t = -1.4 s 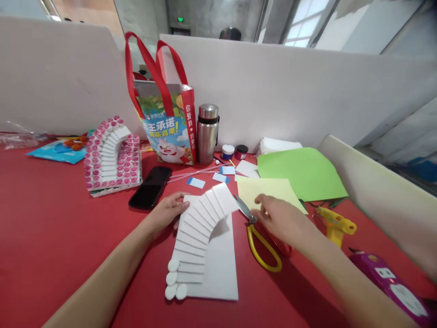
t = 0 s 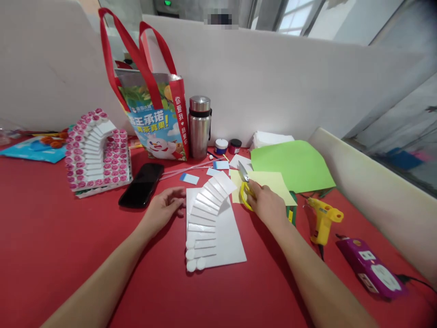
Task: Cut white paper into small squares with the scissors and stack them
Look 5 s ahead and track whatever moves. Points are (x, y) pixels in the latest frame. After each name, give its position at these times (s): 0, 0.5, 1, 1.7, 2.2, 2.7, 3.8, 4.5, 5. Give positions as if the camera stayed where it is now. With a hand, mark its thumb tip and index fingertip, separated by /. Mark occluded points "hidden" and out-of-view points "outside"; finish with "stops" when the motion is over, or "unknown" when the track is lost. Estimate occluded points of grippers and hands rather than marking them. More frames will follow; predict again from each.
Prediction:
white foam staircase model: (212, 224) (212, 224) (212, 224) (212, 224) (212, 224) (212, 224) (200, 227) (177, 203) (180, 203)
left hand: (187, 199)/(185, 191) (185, 199)/(184, 194) (187, 199)/(188, 197) (186, 197)/(189, 198) (187, 198)/(189, 198) (190, 201)/(189, 198) (162, 189)/(163, 183) (155, 192)/(161, 180) (197, 229)/(210, 220)
right hand: (251, 194)/(251, 184) (253, 196)/(254, 192) (255, 186)/(254, 185) (229, 155)/(228, 157) (268, 182)/(272, 188) (265, 258)/(259, 255) (210, 271)/(215, 227) (179, 237)/(192, 212) (257, 204)/(258, 192)

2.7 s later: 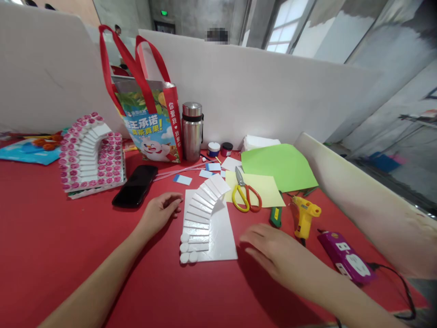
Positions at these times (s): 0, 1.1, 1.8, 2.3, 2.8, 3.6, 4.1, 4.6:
white foam staircase model: (207, 221) (191, 223) (169, 200) stops
red and yellow scissors: (243, 189) (243, 189) (243, 189) (241, 187) (238, 191) (221, 229) stops
pale yellow paper sheet: (258, 190) (258, 190) (258, 190) (258, 190) (258, 190) (251, 193) (253, 186) (275, 169)
left hand: (182, 199)/(181, 197) (155, 187)/(156, 182) (148, 189)/(153, 178) (187, 223)/(199, 214) (221, 224)/(226, 213) (220, 232)/(227, 225) stops
right hand: (251, 249)/(246, 247) (200, 263)/(206, 224) (171, 233)/(184, 210) (246, 201)/(247, 191) (240, 206)/(242, 194) (252, 189)/(246, 177) (260, 173)/(257, 173) (276, 155)/(276, 155)

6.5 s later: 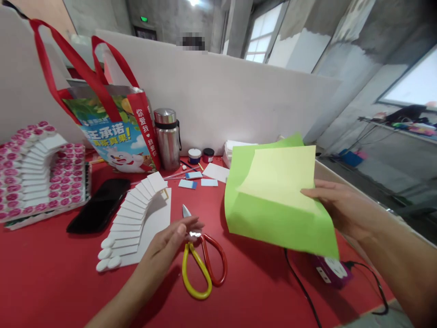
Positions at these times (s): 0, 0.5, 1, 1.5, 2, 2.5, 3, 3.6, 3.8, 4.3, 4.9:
pale yellow paper sheet: (281, 178) (226, 250) (213, 269) (227, 273) (213, 276) (207, 285) (276, 279) (200, 282) (208, 283) (204, 276) (202, 265)
green paper sheet: (273, 214) (179, 235) (180, 221) (192, 204) (195, 201) (199, 204) (216, 260) (225, 242) (213, 246) (210, 244) (198, 209)
long white card: (216, 172) (216, 172) (216, 172) (216, 172) (216, 172) (216, 172) (216, 172) (216, 172) (218, 174) (219, 173) (201, 229)
left hand: (186, 222)/(197, 218) (183, 238)/(196, 243) (183, 241)/(196, 245) (172, 215)/(193, 217) (181, 226)/(192, 219) (182, 232)/(192, 226) (171, 227)/(187, 216) (195, 241)/(196, 220) (197, 241)/(193, 220) (192, 236)/(190, 221) (183, 226)/(186, 217)
right hand: (299, 191)/(292, 183) (237, 222)/(233, 203) (220, 207)/(221, 196) (249, 222)/(252, 220) (240, 232)/(245, 232) (227, 224)/(220, 218) (251, 225)/(250, 228) (249, 195)/(241, 189) (237, 189)/(229, 164) (231, 186)/(227, 166) (235, 253)/(214, 218)

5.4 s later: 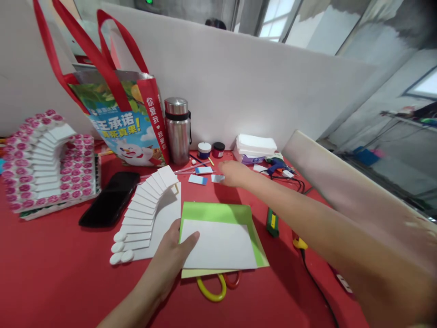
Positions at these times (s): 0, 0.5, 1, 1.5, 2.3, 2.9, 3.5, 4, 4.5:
pale yellow paper sheet: (212, 272) (208, 276) (209, 278) (211, 276) (207, 275) (211, 251) (228, 198) (254, 195) (254, 195)
green paper sheet: (218, 214) (220, 215) (223, 216) (222, 215) (219, 214) (216, 201) (213, 171) (227, 173) (227, 173)
long white card: (218, 245) (219, 246) (221, 249) (221, 249) (221, 247) (224, 226) (226, 188) (222, 193) (222, 193)
small blue and white card: (217, 179) (202, 170) (197, 175) (191, 180) (190, 182) (203, 158) (225, 166) (219, 181) (219, 181)
small blue and white card: (197, 179) (197, 179) (197, 179) (189, 187) hidden hidden hidden hidden hidden
left hand: (203, 227)/(198, 217) (201, 227)/(197, 217) (203, 230)/(200, 218) (203, 231)/(199, 220) (203, 230)/(200, 219) (204, 214)/(201, 206) (215, 178)/(203, 173) (225, 235)/(224, 207) (210, 253)/(221, 235)
right hand: (221, 183)/(220, 174) (208, 175)/(207, 169) (202, 177)/(201, 173) (193, 187)/(197, 179) (193, 192)/(198, 183) (208, 172)/(212, 167) (232, 175)/(231, 169) (217, 164)/(220, 162) (212, 161)/(216, 157)

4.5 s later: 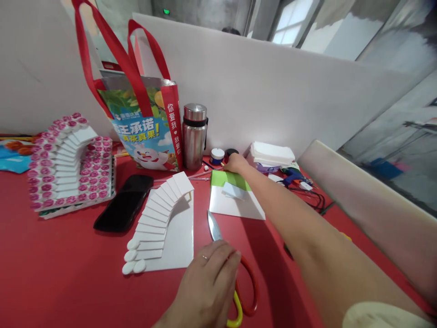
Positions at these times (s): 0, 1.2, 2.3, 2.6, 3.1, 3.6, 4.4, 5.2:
stack of white tissues: (272, 152) (272, 152) (272, 152) (272, 152) (272, 152) (272, 152) (263, 152) (307, 131)
left hand: (229, 273)/(242, 254) (236, 288)/(252, 274) (233, 276)/(243, 266) (233, 276)/(244, 266) (232, 277)/(244, 266) (232, 277)/(246, 266) (232, 278)/(246, 265) (227, 264)/(236, 251)
right hand: (225, 168)/(229, 164) (266, 157)/(266, 147) (260, 159)/(264, 156) (251, 158)/(263, 152) (260, 151)/(264, 155) (264, 157)/(263, 155) (258, 160)/(261, 157) (315, 117)/(307, 126)

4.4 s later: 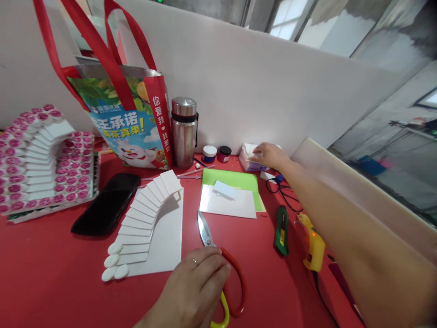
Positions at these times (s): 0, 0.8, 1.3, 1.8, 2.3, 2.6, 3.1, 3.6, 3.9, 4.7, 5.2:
stack of white tissues: (254, 150) (293, 128) (209, 265) (219, 225) (217, 219) (220, 220) (212, 217) (212, 221) stops
left hand: (218, 282)/(233, 268) (214, 267)/(223, 254) (203, 247)/(204, 229) (201, 230)/(188, 202) (204, 233)/(188, 204) (196, 231)/(187, 199) (199, 235)/(201, 207) (191, 229)/(191, 206) (188, 232)/(192, 208) (190, 232)/(194, 210) (195, 234)/(196, 211)
right hand: (251, 158)/(254, 155) (306, 115)/(299, 124) (221, 278)/(216, 259) (236, 226)/(238, 204) (235, 213)/(236, 205) (239, 209)/(237, 200) (216, 228)/(223, 204) (224, 219)/(227, 223) (227, 218)/(223, 201) (225, 218)/(221, 216) (222, 220)/(220, 210)

